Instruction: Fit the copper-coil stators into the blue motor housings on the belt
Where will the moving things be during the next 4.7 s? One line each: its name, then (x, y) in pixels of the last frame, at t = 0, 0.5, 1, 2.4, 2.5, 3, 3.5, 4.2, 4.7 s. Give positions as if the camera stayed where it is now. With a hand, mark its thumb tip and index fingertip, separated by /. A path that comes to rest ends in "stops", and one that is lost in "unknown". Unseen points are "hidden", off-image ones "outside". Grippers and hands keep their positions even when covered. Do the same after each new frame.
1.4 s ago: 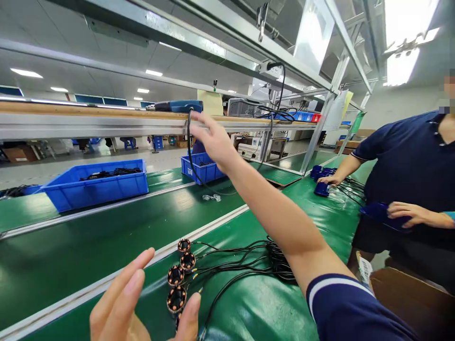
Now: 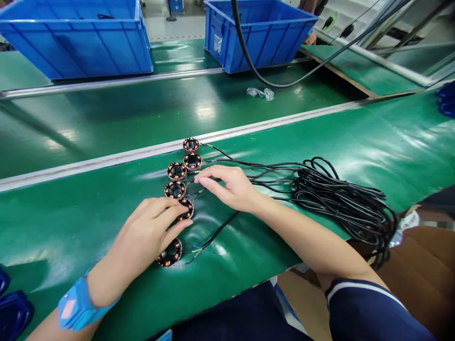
copper-coil stator: (193, 162) (193, 162) (193, 162) (193, 162) (193, 162) (193, 162) (193, 162) (191, 146) (191, 146)
copper-coil stator: (177, 171) (177, 171) (177, 171) (178, 175) (179, 176) (177, 182) stops
copper-coil stator: (184, 208) (179, 212) (173, 223) (172, 218) stops
left hand: (186, 222)/(186, 213) (168, 225)/(189, 227) (178, 217)/(184, 213) (176, 184)/(184, 180) (174, 185)/(185, 184) (182, 177)/(188, 175) (188, 168)/(200, 172) (192, 150)/(195, 148) (188, 154)/(197, 160)
right hand: (201, 184)/(196, 188) (192, 208)/(197, 214) (198, 197)/(195, 197) (195, 172)/(192, 178) (196, 171)/(194, 175) (210, 160)/(208, 159) (205, 158)/(205, 168) (204, 138)/(201, 148) (206, 144)/(204, 147)

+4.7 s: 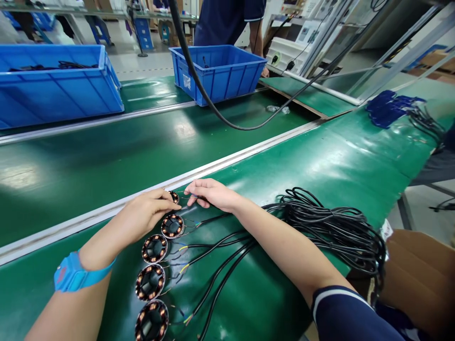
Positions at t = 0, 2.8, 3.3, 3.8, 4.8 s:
copper-coil stator: (173, 198) (180, 180) (232, 134) (206, 173) hidden
blue motor housing: hidden hidden (191, 165) (204, 189) (213, 179)
right hand: (188, 189)/(186, 193) (177, 190)/(179, 185) (228, 149)/(220, 141) (211, 181)/(203, 179) (202, 182)/(208, 164)

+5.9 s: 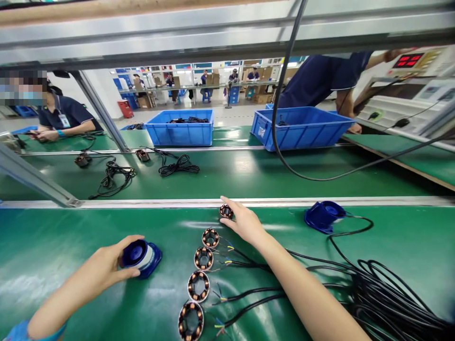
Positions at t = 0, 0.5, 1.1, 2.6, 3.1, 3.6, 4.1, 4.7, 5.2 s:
copper-coil stator: (226, 212) (244, 204) (235, 211) hidden hidden hidden hidden hidden hidden
blue motor housing: (140, 257) (216, 214) (237, 217) (355, 213) stops
copper-coil stator: (143, 155) (143, 155) (143, 155) (143, 155) (143, 155) (143, 155) (207, 146) (210, 152) (212, 155)
coiled black cable: (178, 167) (178, 167) (178, 167) (178, 167) (178, 167) (236, 153) (257, 121) (288, 165) (290, 175)
left hand: (143, 265)/(145, 237) (221, 227)/(212, 207) (241, 235)/(237, 211) (188, 177)/(182, 169) (219, 172)/(215, 162) (230, 161)/(228, 154) (234, 126)/(241, 118) (259, 179)/(267, 172) (212, 164)/(211, 156)
right hand: (224, 219)/(222, 199) (235, 215)/(238, 199) (231, 230)/(237, 205) (284, 220)/(288, 208) (239, 207)/(240, 195) (238, 199)/(241, 184) (241, 193)/(244, 180) (271, 183)/(260, 161) (284, 193)/(290, 188)

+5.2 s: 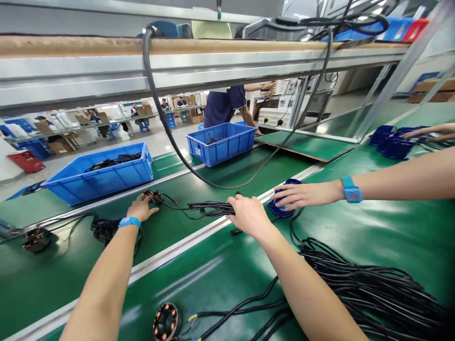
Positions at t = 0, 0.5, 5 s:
coiled black cable: (217, 207) (229, 199) (217, 248)
right hand: (229, 215)/(231, 206) (236, 210)/(239, 201) (198, 168)/(190, 151)

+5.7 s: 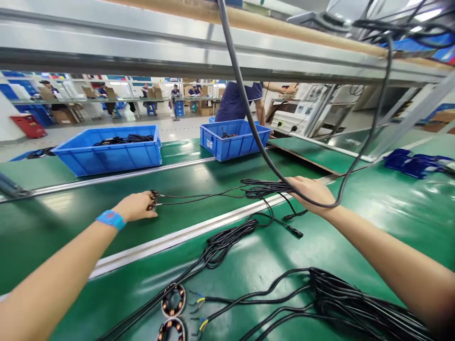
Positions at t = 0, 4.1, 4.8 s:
copper-coil stator: (151, 201) outside outside
coiled black cable: (274, 188) hidden (226, 231)
left hand: (155, 215)/(150, 211) outside outside

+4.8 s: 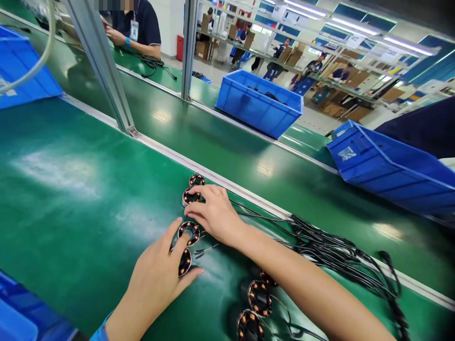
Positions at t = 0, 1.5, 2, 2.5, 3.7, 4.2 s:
copper-coil stator: (267, 275) (267, 275) (267, 275) hidden (303, 272) outside
copper-coil stator: (259, 297) (259, 297) (259, 297) hidden (295, 296) hidden
copper-coil stator: (250, 327) (250, 327) (250, 327) hidden (284, 320) hidden
copper-coil stator: (182, 260) (179, 234) hidden hidden hidden hidden
left hand: (195, 263)/(187, 236) (190, 235)/(181, 214) unknown
right hand: (187, 213)/(185, 214) (281, 240)/(271, 222) outside unknown

